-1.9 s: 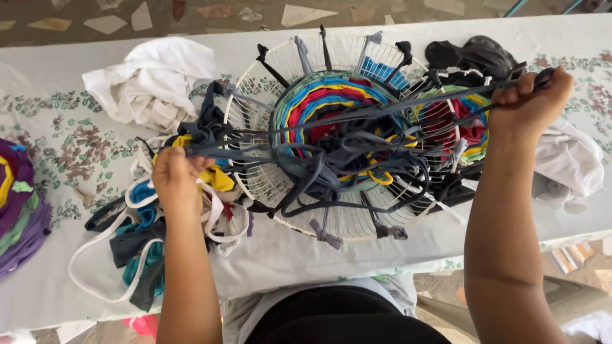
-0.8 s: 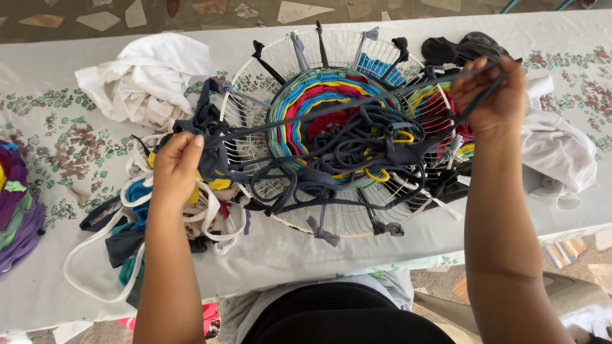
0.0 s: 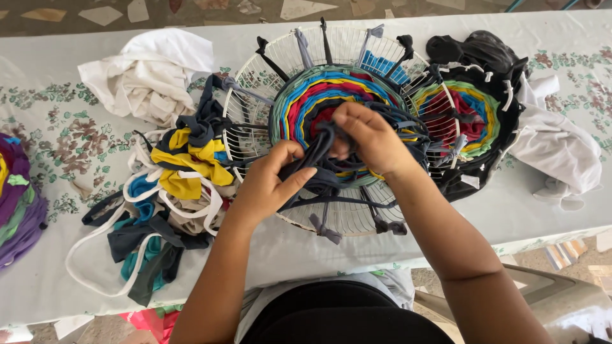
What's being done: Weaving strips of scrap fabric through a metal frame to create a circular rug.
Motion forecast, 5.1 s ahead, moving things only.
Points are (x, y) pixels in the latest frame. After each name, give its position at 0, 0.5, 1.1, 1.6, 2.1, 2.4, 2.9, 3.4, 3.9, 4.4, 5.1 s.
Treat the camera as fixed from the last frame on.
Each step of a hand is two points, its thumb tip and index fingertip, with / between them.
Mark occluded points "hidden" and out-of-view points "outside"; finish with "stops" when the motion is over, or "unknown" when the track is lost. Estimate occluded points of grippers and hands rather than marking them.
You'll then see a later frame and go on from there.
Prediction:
long dark gray fabric strip: (339, 153) (336, 156) (367, 150) (366, 144) (362, 144) (353, 147) (352, 154) (344, 166) (351, 155) (335, 170) (341, 156)
left hand: (305, 164)/(297, 158) (269, 163)/(263, 163) (331, 148)/(317, 165) (332, 160)/(313, 174) (314, 154)/(306, 170) (217, 147)/(216, 160) (201, 138)/(209, 141) (300, 125)/(295, 140) (217, 109)/(220, 122) (347, 128)/(326, 132) (277, 33)/(286, 26)
right hand: (338, 120)/(337, 132) (382, 99)/(384, 120) (339, 140)/(342, 156) (337, 143)/(336, 160) (352, 137)/(344, 151) (478, 72)/(465, 92) (416, 89)/(412, 92) (315, 148)/(313, 145) (524, 34)/(514, 51) (338, 156)/(332, 128) (415, 123)/(414, 136)

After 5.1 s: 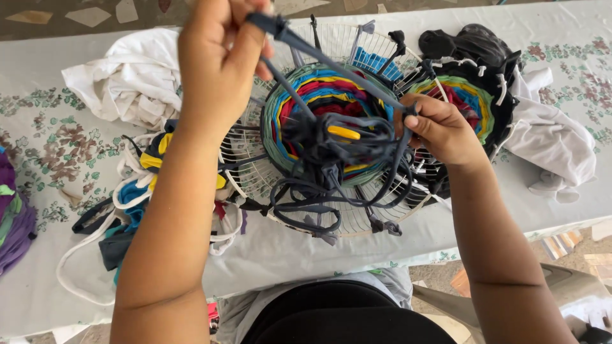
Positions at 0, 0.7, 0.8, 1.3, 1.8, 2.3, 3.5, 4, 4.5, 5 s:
long dark gray fabric strip: (335, 153) (314, 169) (311, 170) (307, 164) (308, 177) (303, 167) (319, 165) (320, 170) (311, 170) (314, 169)
yellow-handled scissors: (342, 140) (342, 140) (290, 144) (286, 122) (300, 153) (253, 85) (322, 116) (325, 111) (331, 126) (311, 84)
left hand: (265, 28)/(274, 20) (279, 151)/(267, 174) (271, 131)/(271, 142) (262, 131)/(264, 111) (292, 164)/(299, 137) (260, 104)/(255, 90) (323, 121)/(322, 114) (325, 150)/(307, 133) (247, 85)/(239, 99) (273, 150)/(269, 150)
right hand: (409, 117)/(408, 130) (451, 85)/(440, 94) (456, 81)/(446, 89) (458, 80)/(445, 85) (326, 150)/(326, 145) (360, 146)/(361, 144) (341, 128)/(343, 120) (350, 108)/(350, 113) (388, 100)/(380, 99) (378, 89)/(368, 93)

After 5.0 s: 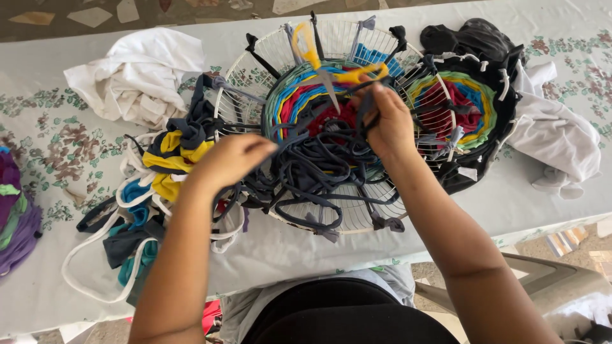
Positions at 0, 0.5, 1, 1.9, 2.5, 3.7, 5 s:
left hand: (274, 148)/(270, 149) (227, 153)/(219, 140) (317, 138)/(313, 144) (305, 153)/(301, 170) (308, 144)/(300, 156) (281, 112)/(285, 130) (310, 139)/(306, 156)
right hand: (380, 86)/(369, 90) (368, 129)/(369, 126) (346, 159)/(344, 148) (325, 165)/(329, 162) (333, 153)/(327, 146) (335, 136)/(329, 102) (330, 154)/(334, 151)

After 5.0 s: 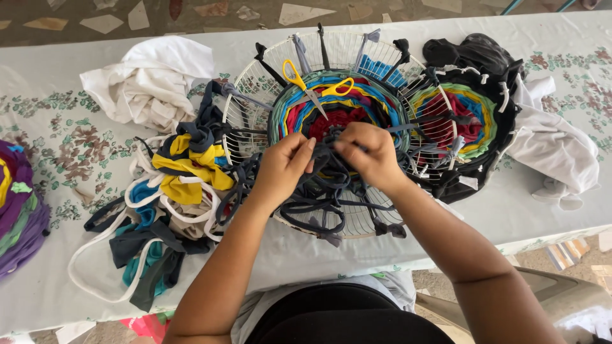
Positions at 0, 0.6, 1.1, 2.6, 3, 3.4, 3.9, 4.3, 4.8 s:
long dark gray fabric strip: (320, 177) (322, 181) (335, 176) (313, 181) (324, 181) (319, 184) (321, 183) (331, 165) (324, 164)
left hand: (315, 145)/(311, 161) (327, 149)/(324, 159) (337, 139)/(332, 143) (305, 158)/(302, 161) (311, 170)/(304, 172) (314, 155)/(315, 165) (316, 159)/(312, 173) (235, 141)/(234, 149) (285, 122)/(286, 134)
right hand: (335, 160)/(339, 157) (329, 163)/(331, 156) (362, 133)/(358, 140) (315, 162)/(319, 153) (334, 159)/(337, 164) (327, 174)/(332, 164) (333, 170)/(330, 161) (463, 76)/(472, 73) (327, 132)/(321, 112)

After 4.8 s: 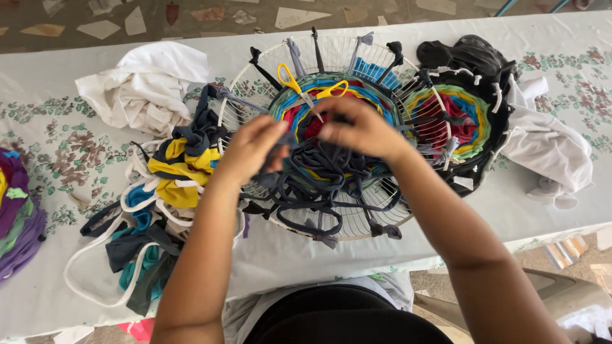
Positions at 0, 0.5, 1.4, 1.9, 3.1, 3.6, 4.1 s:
long dark gray fabric strip: (320, 167) (335, 167) (320, 184) (325, 186) (341, 154) (341, 158) (333, 164)
left hand: (281, 126)/(282, 138) (299, 138)/(296, 153) (316, 163)/(312, 159) (321, 157)/(306, 166) (167, 121)/(175, 131) (281, 112)/(281, 128) (246, 116)/(251, 125)
right hand: (323, 135)/(317, 115) (393, 97)/(393, 114) (331, 168)/(331, 158) (342, 165)/(340, 165) (475, 66)/(470, 68) (377, 100)/(374, 108) (394, 93)/(395, 76)

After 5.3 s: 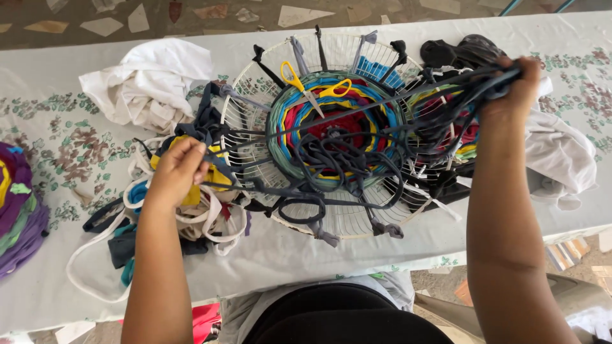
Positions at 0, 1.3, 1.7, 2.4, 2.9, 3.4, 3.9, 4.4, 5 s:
long dark gray fabric strip: (354, 148) (358, 154) (347, 168) (369, 152) (374, 152) (375, 150) (383, 139) (355, 170) (353, 171)
left hand: (202, 148)/(204, 156) (308, 80)/(306, 94) (335, 119)/(330, 129) (263, 145)/(266, 139) (150, 135)/(166, 143) (332, 122)/(328, 144) (338, 147)/(334, 160) (323, 151)/(328, 157) (332, 162)/(331, 165)
right hand: (519, 55)/(510, 61) (392, 96)/(391, 99) (345, 142)/(352, 137) (408, 76)/(403, 95) (420, 71)/(411, 87) (389, 84)/(379, 94) (431, 56)/(421, 68) (339, 160)/(337, 147) (375, 136)/(369, 146)

